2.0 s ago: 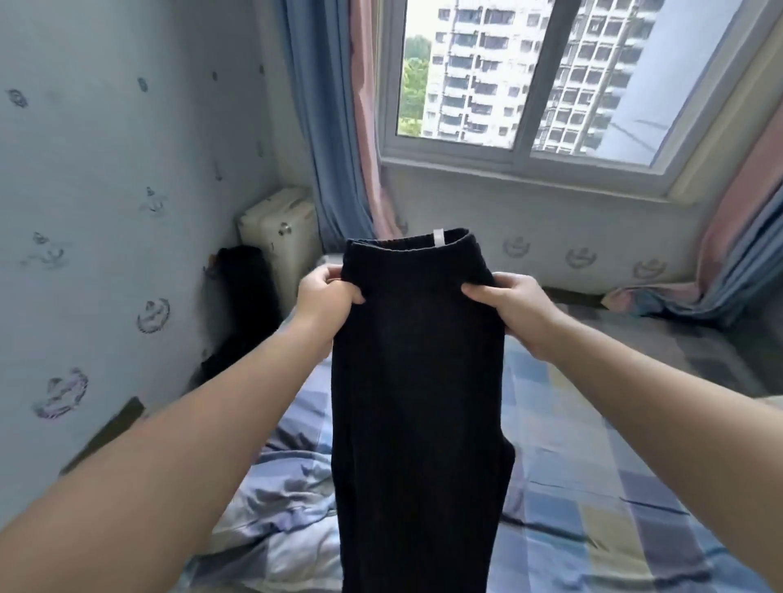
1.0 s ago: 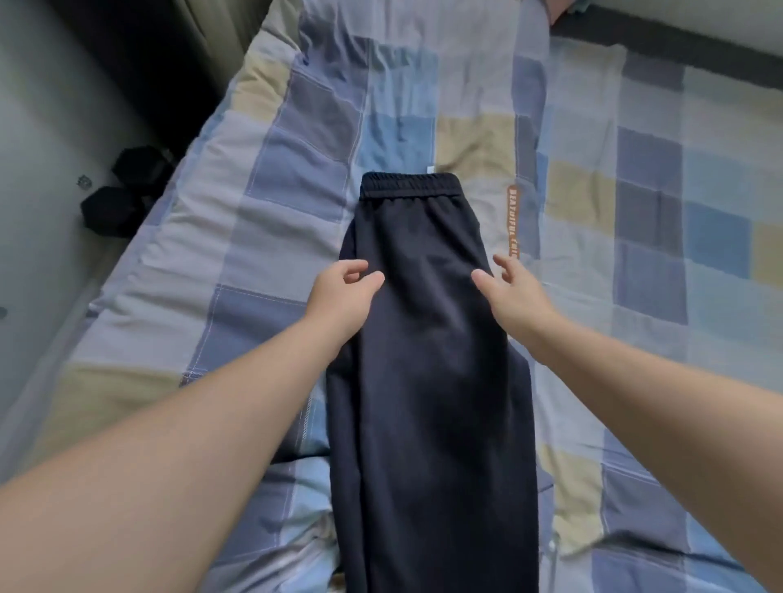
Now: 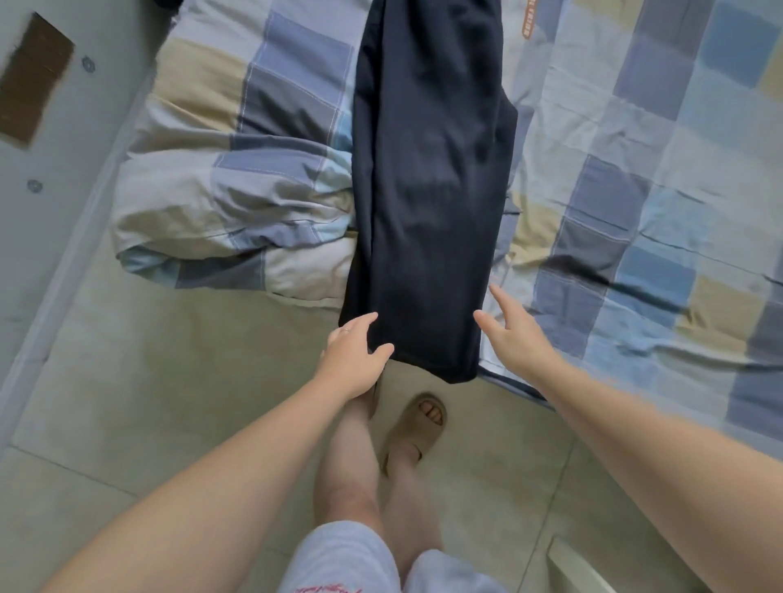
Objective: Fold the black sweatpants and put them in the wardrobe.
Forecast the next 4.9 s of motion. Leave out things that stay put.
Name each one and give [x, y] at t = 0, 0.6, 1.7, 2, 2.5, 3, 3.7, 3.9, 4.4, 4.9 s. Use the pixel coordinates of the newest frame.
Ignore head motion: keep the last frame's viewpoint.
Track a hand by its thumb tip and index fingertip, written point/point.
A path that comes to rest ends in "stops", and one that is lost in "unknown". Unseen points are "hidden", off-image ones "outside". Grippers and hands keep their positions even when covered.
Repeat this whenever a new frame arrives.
black sweatpants: [433, 183] [429, 252] [419, 267] [418, 282] [409, 292] [393, 321] [393, 505] [398, 479] [402, 266] [409, 152]
left hand: [388, 342]/[374, 311] [390, 328]/[371, 313] [368, 365]/[359, 354] [360, 397]/[357, 379] [304, 469]/[307, 453] [230, 536]/[245, 526] outside outside [269, 317]/[274, 328] [329, 40]/[333, 52]
right hand: [477, 308]/[491, 281] [454, 346]/[468, 327] [417, 362]/[427, 356] [423, 406]/[431, 400] [415, 491]/[423, 475] outside/[435, 582] outside outside [536, 362]/[535, 370] [545, 61]/[539, 65]

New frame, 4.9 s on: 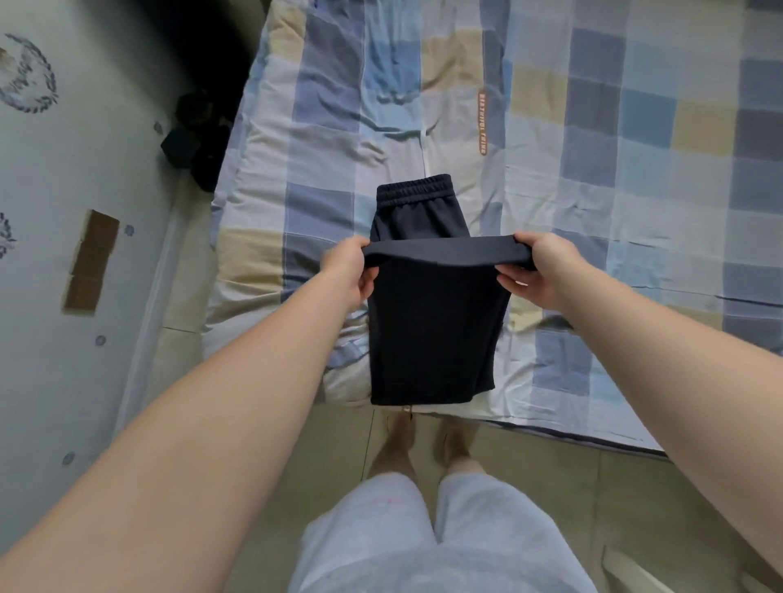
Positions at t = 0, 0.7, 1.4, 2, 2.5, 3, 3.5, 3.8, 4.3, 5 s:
black sweatpants: [434, 306] [420, 272] [423, 275] [429, 307] [443, 329] [444, 290] [430, 266] [430, 266] [433, 275] [460, 358]
left hand: [367, 246]/[370, 250] [388, 227]/[388, 233] [394, 366]/[368, 368] [407, 379]/[403, 381] [422, 428]/[415, 432] [391, 308]/[394, 313] [405, 234]/[400, 231] [412, 275]/[373, 244] [422, 274]/[399, 270] [438, 349]/[437, 369]
right hand: [513, 240]/[509, 243] [464, 215]/[454, 228] [476, 346]/[485, 348] [463, 379]/[469, 380] [500, 424]/[500, 423] [504, 301]/[509, 305] [471, 226]/[462, 232] [451, 264]/[462, 239] [454, 264]/[476, 245] [484, 341]/[484, 347]

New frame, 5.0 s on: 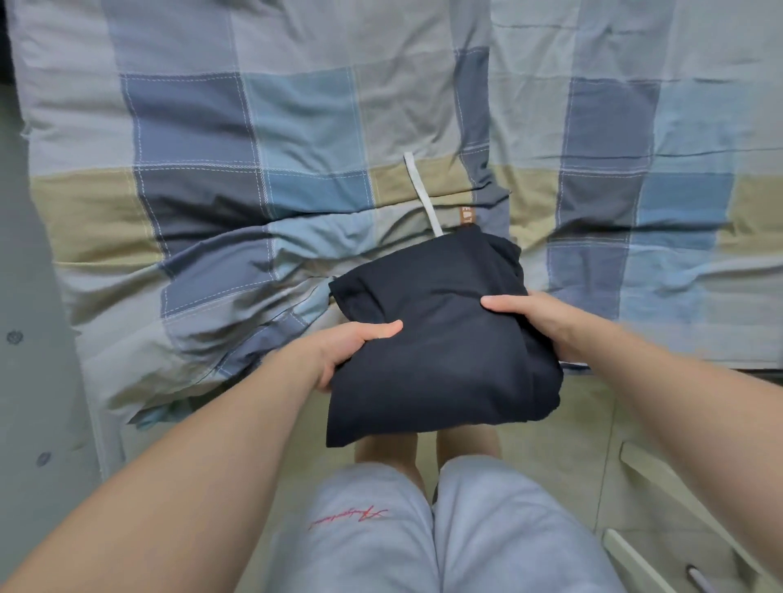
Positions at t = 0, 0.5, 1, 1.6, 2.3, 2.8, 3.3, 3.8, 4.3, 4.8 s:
black sweatpants: [443, 336] [551, 442] outside outside outside outside outside outside outside outside
left hand: [405, 331]/[410, 355] [492, 410]/[467, 376] outside outside outside outside outside outside outside outside
right hand: [478, 307]/[481, 306] [645, 479]/[637, 425] outside outside outside outside outside outside outside outside

